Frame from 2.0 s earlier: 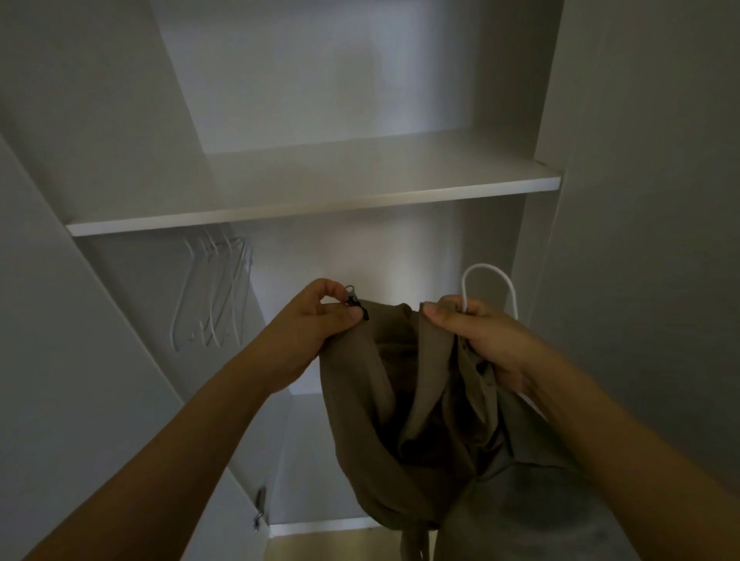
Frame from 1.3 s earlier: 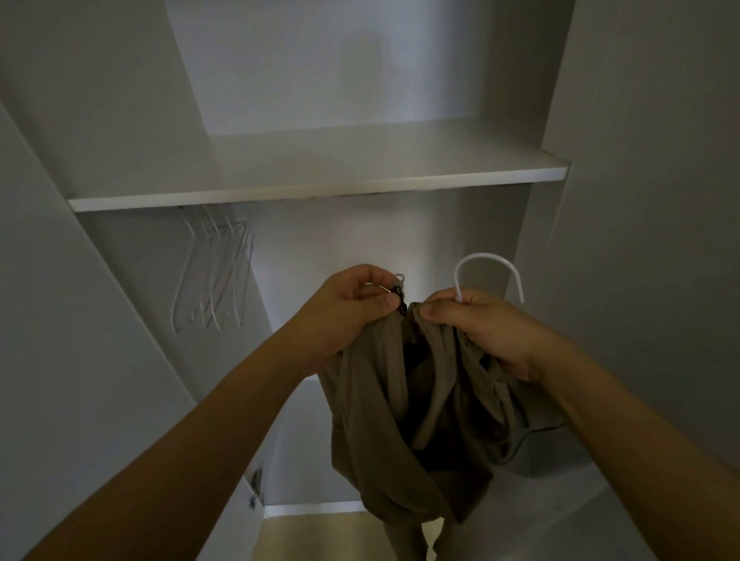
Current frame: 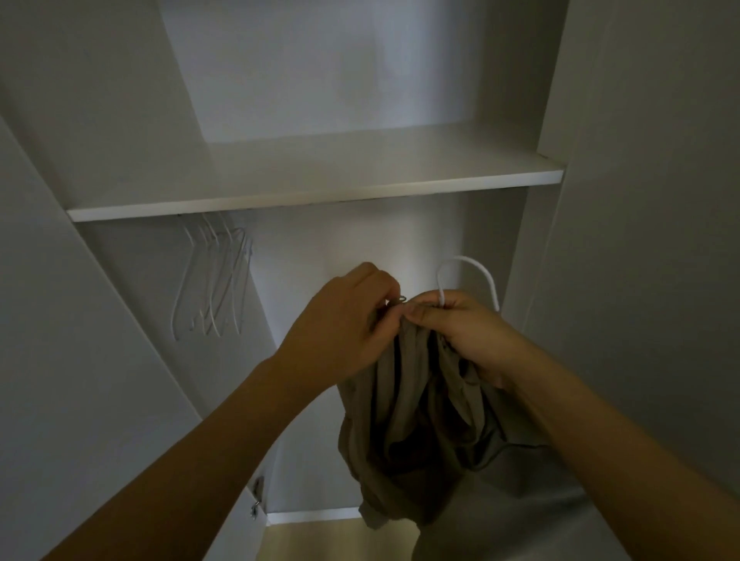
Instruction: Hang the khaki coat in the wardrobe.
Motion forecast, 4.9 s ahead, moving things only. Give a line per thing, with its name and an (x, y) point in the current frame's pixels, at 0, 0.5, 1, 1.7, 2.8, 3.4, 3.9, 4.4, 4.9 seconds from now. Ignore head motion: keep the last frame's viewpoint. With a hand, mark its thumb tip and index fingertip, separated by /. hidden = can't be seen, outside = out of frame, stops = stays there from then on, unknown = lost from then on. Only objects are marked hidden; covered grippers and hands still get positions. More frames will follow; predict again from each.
khaki coat: (457, 445) (463, 441) (450, 432) (457, 424) (446, 391) (423, 392) (444, 395) (436, 390) (443, 381)
white wire hanger: (442, 300) (447, 298) (446, 300) (438, 285) (504, 252) (457, 272) (456, 268) (464, 230) (501, 227)
left hand: (401, 302)/(392, 303) (408, 304)/(395, 310) (387, 351)/(393, 340) (382, 327)/(386, 334) (333, 246)/(332, 263) (364, 284)/(361, 283) (392, 290)/(388, 283) (396, 337)/(391, 325) (357, 336)/(364, 346)
right hand: (404, 307)/(392, 319) (411, 306)/(401, 318) (409, 302)/(407, 309) (409, 299)/(407, 307) (452, 271)/(450, 262) (412, 279)/(408, 280) (422, 279)/(428, 285) (423, 247)/(432, 252) (463, 241)/(465, 248)

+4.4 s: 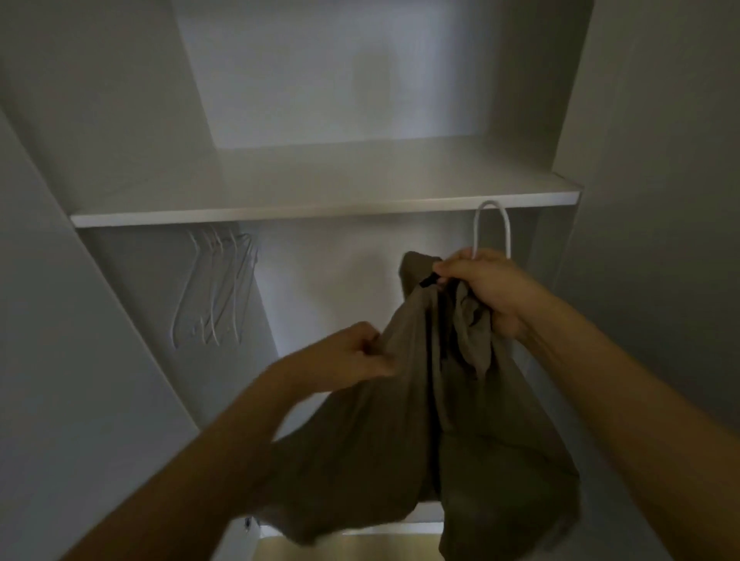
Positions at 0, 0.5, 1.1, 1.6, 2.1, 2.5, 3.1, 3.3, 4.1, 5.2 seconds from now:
khaki coat: (439, 422) (454, 413) (461, 431) (463, 428) (461, 429) (443, 440) (435, 427) (416, 424) (345, 446) (421, 333)
white wire hanger: (475, 252) (515, 251) (470, 257) (445, 279) (460, 276) (431, 273) (407, 276) (399, 293) (372, 303) (422, 230)
left hand: (399, 363)/(395, 348) (358, 361)/(365, 370) (373, 314)/(391, 327) (381, 310)/(384, 323) (359, 344)/(357, 358) (404, 348)/(408, 354) (348, 329)/(357, 339) (327, 321)/(334, 332) (313, 348)/(311, 370) (421, 256)/(427, 267)
right hand: (431, 269)/(440, 274) (473, 262)/(475, 271) (426, 265)/(434, 282) (398, 302)/(405, 306) (421, 291)/(432, 302) (397, 281)/(411, 301) (383, 287)/(372, 274) (415, 325)/(412, 260) (404, 317)/(398, 323) (440, 229)/(430, 231)

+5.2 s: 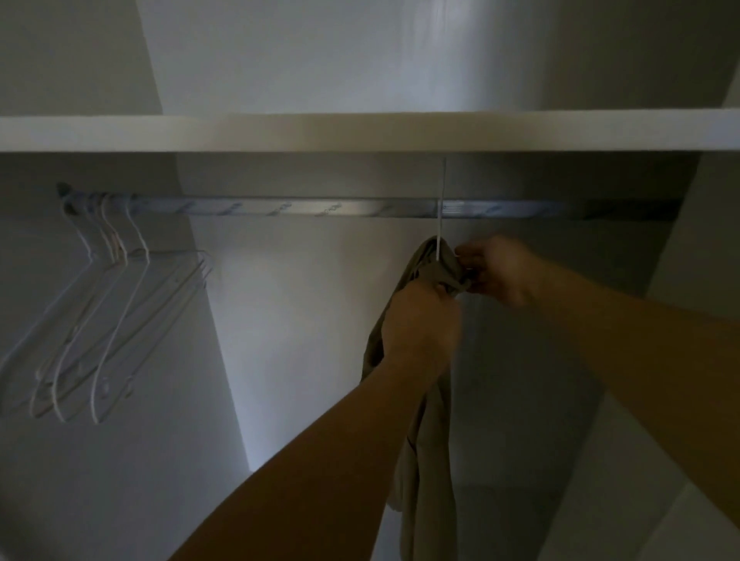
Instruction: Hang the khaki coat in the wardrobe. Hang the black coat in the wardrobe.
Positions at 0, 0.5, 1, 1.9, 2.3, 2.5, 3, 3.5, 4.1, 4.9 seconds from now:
khaki coat: (428, 416) (450, 445) (419, 467) stops
white wire hanger: (438, 249) (454, 279) (445, 263) stops
left hand: (434, 291)/(445, 310) (460, 320)/(474, 339) (426, 289)/(404, 280) unknown
right hand: (469, 251)/(451, 255) (481, 269)/(460, 283) (510, 264)/(503, 272) unknown

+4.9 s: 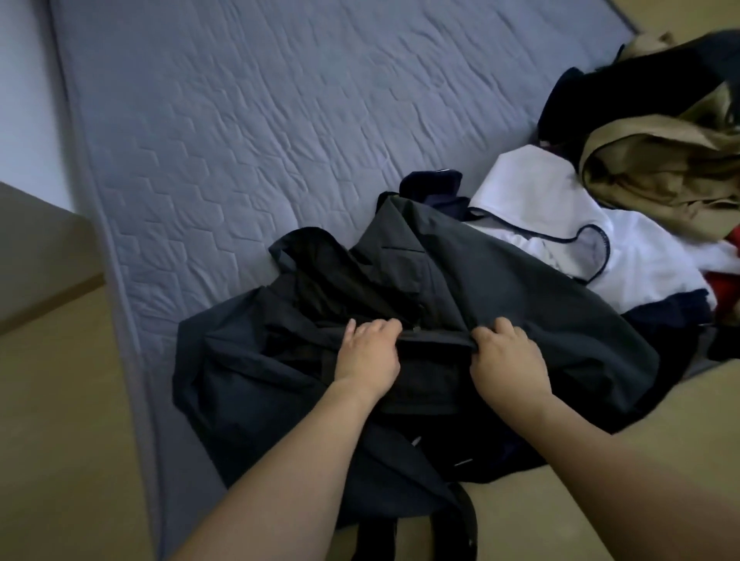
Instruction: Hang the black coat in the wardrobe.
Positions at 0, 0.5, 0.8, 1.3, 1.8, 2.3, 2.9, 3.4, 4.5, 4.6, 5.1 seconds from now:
black coat: (416, 353) (280, 351) outside hidden hidden hidden hidden hidden hidden hidden hidden
left hand: (385, 336)/(395, 323) outside unknown

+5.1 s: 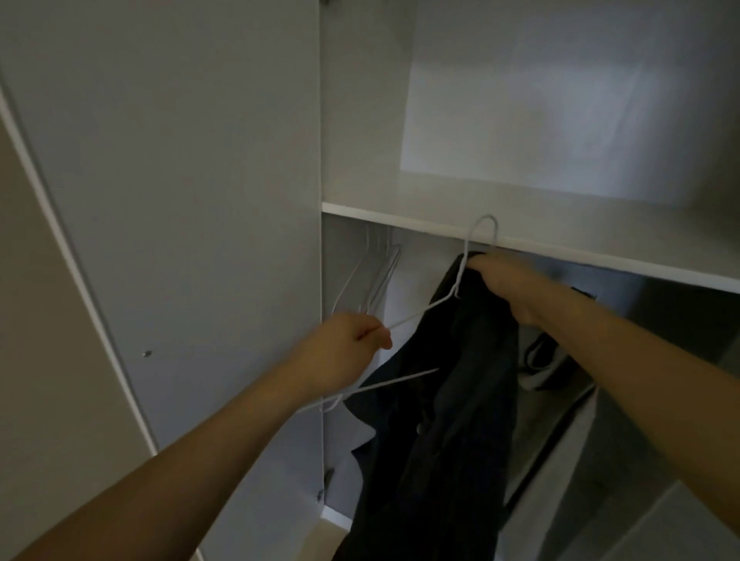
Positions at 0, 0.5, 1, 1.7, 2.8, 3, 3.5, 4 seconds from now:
black coat: (445, 422) (500, 417) (548, 407) (510, 372) (529, 292) (534, 289) (542, 279) (507, 312)
white wire hanger: (439, 312) (462, 285) (529, 249) (544, 226) (610, 124) (630, 100) (633, 65) (591, 82)
left hand: (381, 326)/(393, 346) (367, 325)/(344, 301) (414, 396)/(418, 402) (461, 178)/(467, 198) (536, 87)/(535, 102) (520, 146)/(522, 124) (521, 99)/(534, 66) (496, 412)/(476, 419)
right hand: (460, 264)/(451, 277) (477, 251)/(482, 276) (543, 246)/(532, 249) (531, 227)/(544, 246) (537, 191)/(533, 191) (558, 171)/(553, 174) (547, 147)/(555, 142) (518, 144)/(525, 142)

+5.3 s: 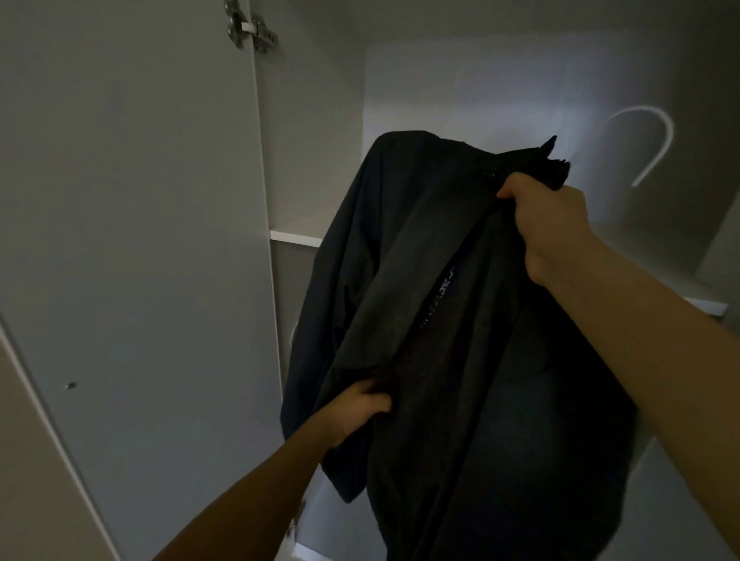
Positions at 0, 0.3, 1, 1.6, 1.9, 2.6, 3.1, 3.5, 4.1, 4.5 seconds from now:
black coat: (468, 359) (456, 371) (474, 405) (417, 465) (412, 470) (433, 443) (434, 429) (439, 419) stops
white wire hanger: (580, 156) (586, 178) (569, 231) (494, 344) (460, 351) (512, 357) (534, 366) (547, 357) (506, 331) (501, 330)
left hand: (401, 402)/(401, 382) (334, 406)/(324, 399) (278, 361)/(292, 364) (359, 344)/(380, 338) (392, 360)/(411, 352) (300, 368)/(311, 367) (326, 304)/(349, 310) (342, 281)/(349, 288) (404, 302)/(409, 311) (397, 328)/(431, 320)
right hand: (496, 191)/(506, 191) (504, 206)/(509, 204) (503, 268)/(508, 271) (439, 373)/(432, 362) (414, 392)/(418, 383) (464, 370)/(458, 367) (515, 376)/(521, 374) (520, 369)/(496, 353) (455, 348)/(461, 363) (453, 345)/(456, 361)

